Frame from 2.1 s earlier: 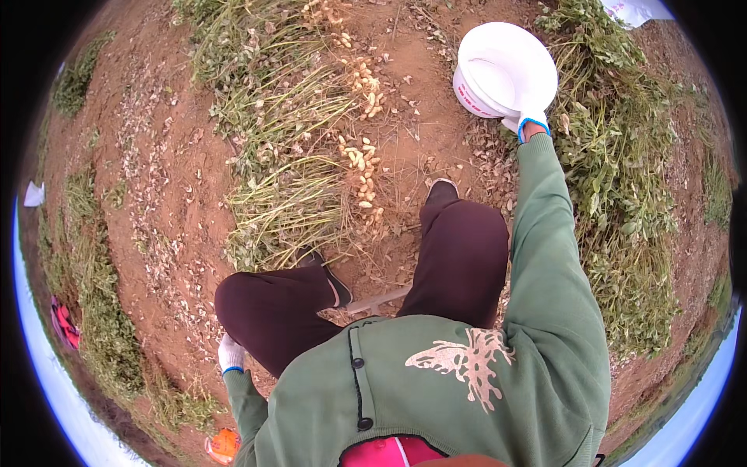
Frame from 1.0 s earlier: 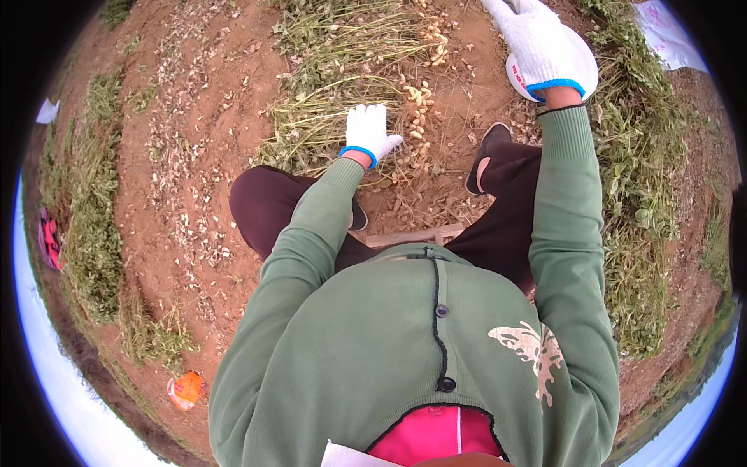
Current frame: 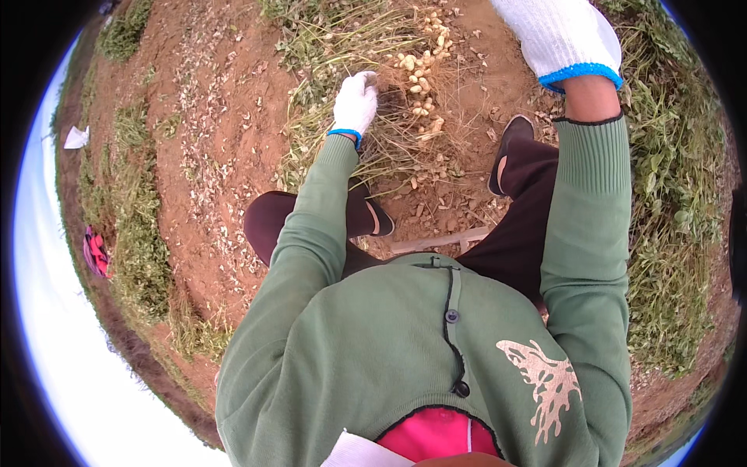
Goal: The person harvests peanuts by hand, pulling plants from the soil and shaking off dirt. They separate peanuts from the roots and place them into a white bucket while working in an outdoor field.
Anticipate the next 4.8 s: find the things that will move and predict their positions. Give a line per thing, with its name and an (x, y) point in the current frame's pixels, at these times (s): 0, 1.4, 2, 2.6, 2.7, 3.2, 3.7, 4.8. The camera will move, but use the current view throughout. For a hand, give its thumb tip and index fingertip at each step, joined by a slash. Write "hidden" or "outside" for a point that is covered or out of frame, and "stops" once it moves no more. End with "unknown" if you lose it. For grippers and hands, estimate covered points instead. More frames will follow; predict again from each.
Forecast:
peanut plant bunch with pods: (368, 89) (385, 110) (359, 82) (365, 74) (355, 72) (285, 84) (183, 132) (169, 106)
left hand: (371, 87)/(371, 75) (395, 117)/(393, 109) (366, 82)/(349, 66) (361, 80)/(340, 66) (348, 76)/(325, 63) (269, 77)/(244, 76) (161, 127)/(153, 130) (131, 120)/(124, 119)
right hand: outside outside (450, 1)/outside (422, 104)/(413, 88) (417, 103)/(411, 94) (425, 108)/(422, 101) (440, 113)/(435, 102) (344, 66)/(357, 52)

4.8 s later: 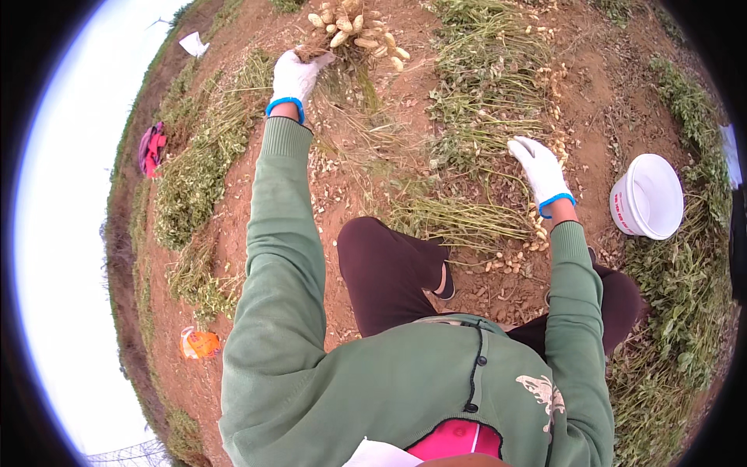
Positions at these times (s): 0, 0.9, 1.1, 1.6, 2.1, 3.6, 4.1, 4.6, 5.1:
peanut plant bunch with pods: (338, 76) (467, 106) (457, 118) (471, 130) (480, 125) (511, 139) (515, 129) (513, 136) (517, 148)
left hand: (325, 58)/(316, 52) (454, 88)/(457, 84) (443, 111)/(443, 105) (484, 122)/(482, 115) (487, 103)/(482, 96) (517, 116)/(510, 106) (518, 115)/(509, 106) (526, 119)/(518, 106) (534, 135)/(528, 115)
right hand: (512, 146)/(517, 140) (488, 138)/(515, 88) (471, 149)/(499, 109) (465, 148)/(477, 148) (526, 120)/(528, 122) (575, 108)/(570, 110) (663, 175)/(674, 172) (547, 112)/(555, 106) (559, 114)/(568, 114)

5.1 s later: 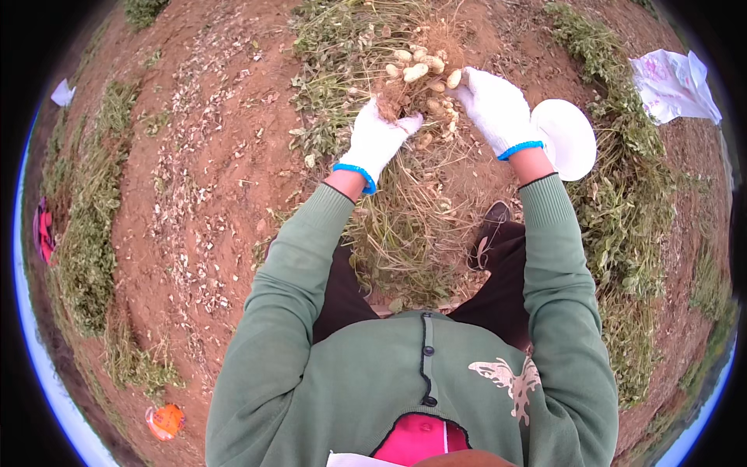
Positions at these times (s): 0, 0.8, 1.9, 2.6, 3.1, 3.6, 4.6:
peanut plant bunch with pods: (403, 135) (397, 132) (403, 136) (389, 129) (397, 129) (395, 130) (385, 126)
left hand: (422, 116)/(410, 92) (411, 115)/(398, 102) (425, 117)/(412, 101) (409, 112)/(405, 103) (420, 113)/(415, 102) (419, 108)/(414, 102) (410, 107)/(399, 101)
right hand: (452, 86)/(461, 82) (575, 119)/(583, 127) (441, 94)/(454, 91) (579, 118)/(592, 122) (442, 94)/(455, 86) (429, 111)/(434, 106) (428, 87)/(427, 84)

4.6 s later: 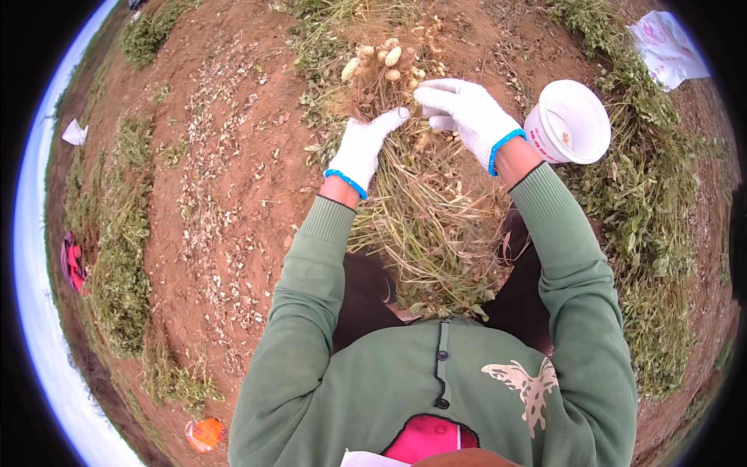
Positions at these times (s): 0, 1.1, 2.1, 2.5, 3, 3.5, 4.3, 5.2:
peanut plant bunch with pods: (386, 135) (361, 132) (386, 132) (386, 133) (390, 140) (403, 145) (419, 141) (304, 133)
left hand: (405, 114)/(397, 109) (373, 104)/(377, 102) (407, 112)/(391, 102) (407, 112)/(399, 109) (419, 118)/(403, 106) (428, 119)/(414, 98) (436, 129)/(423, 109) (302, 91)/(280, 82)
right hand: (419, 91)/(420, 87) (557, 78)/(563, 68) (429, 86)/(436, 78) (498, 68)/(496, 68) (430, 81)/(419, 55) (439, 68)/(432, 64) (493, 69)/(493, 69) (534, 110)/(536, 104)

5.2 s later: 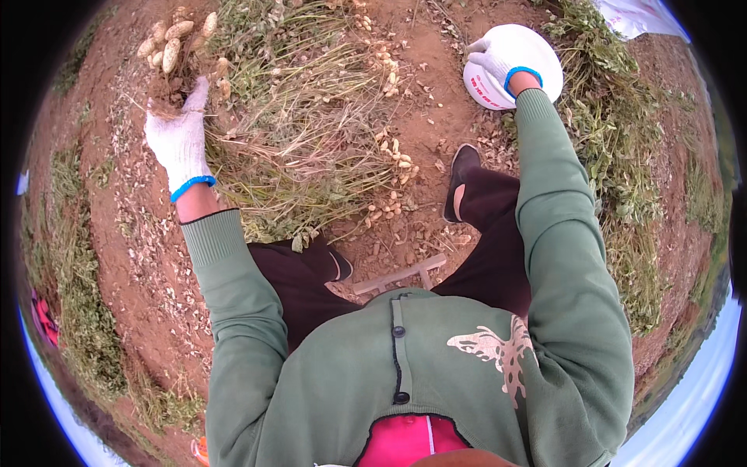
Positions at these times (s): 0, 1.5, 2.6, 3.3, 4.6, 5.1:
peanut plant bunch with pods: (212, 123) (159, 168) (263, 69) (286, 81) (281, 76) (298, 61)
left hand: (203, 76)/(180, 72) (143, 133)/(119, 145) (268, 84)/(228, 48) (304, 79)/(271, 47) (294, 79)/(262, 52) (298, 73)/(274, 38)
right hand: (478, 58)/(480, 51) (439, 112)/(443, 105) (460, 12)/outside (350, 59)/(346, 60) (421, 45)/(424, 49) (369, 18)/(354, 36)

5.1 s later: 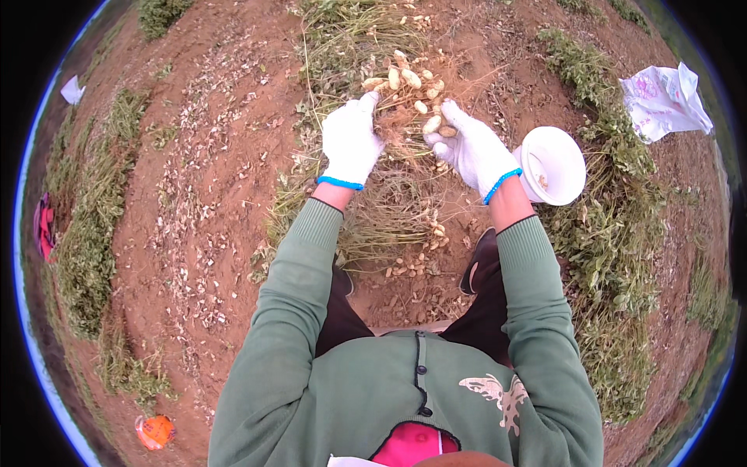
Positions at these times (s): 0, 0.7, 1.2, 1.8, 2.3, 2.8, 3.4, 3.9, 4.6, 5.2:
peanut plant bunch with pods: (385, 120) (386, 135) (384, 131) (402, 146) (400, 149) (401, 161) (385, 152) (392, 152) (393, 148) (396, 155)
left hand: (382, 130)/(374, 95) (381, 136)/(383, 106) (381, 138)/(379, 104) (394, 148)/(400, 119) (386, 147)/(400, 121) (387, 155)/(411, 135) (383, 155)/(394, 126) (381, 150)/(398, 128) (380, 147)/(401, 125) (376, 151)/(404, 128)
right hand: (448, 105)/(433, 115) (452, 141)/(454, 139) (563, 135)/(575, 125) (454, 135)/(457, 113) (496, 106)/(486, 95) (464, 161)/(455, 146) (524, 106)/(521, 100) (520, 108)/(520, 103) (470, 101)/(470, 111) (460, 149)/(452, 130)

